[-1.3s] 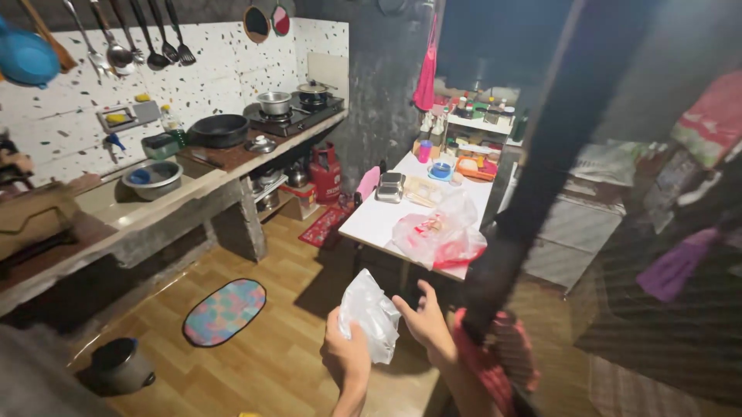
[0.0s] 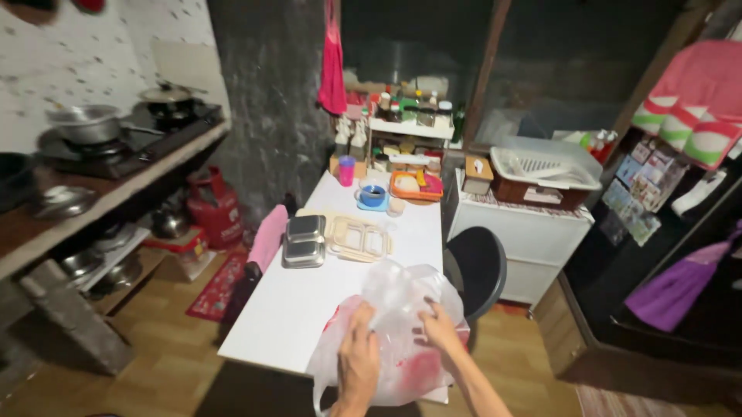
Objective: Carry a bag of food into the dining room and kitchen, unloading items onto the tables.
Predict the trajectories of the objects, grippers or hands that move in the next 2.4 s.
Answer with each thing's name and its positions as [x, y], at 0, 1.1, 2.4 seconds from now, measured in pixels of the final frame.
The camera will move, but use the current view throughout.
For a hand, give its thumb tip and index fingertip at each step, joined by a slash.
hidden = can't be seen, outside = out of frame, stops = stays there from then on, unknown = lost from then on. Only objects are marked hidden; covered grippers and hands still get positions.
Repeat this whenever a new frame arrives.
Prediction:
large translucent plastic bag with red print: [400, 353] [382, 352] [396, 359]
left hand: [369, 337]/[368, 313] [362, 406]/[367, 402] [375, 384]/[377, 383]
right hand: [419, 318]/[422, 304] [407, 295]/[422, 272] [405, 351]/[388, 345]

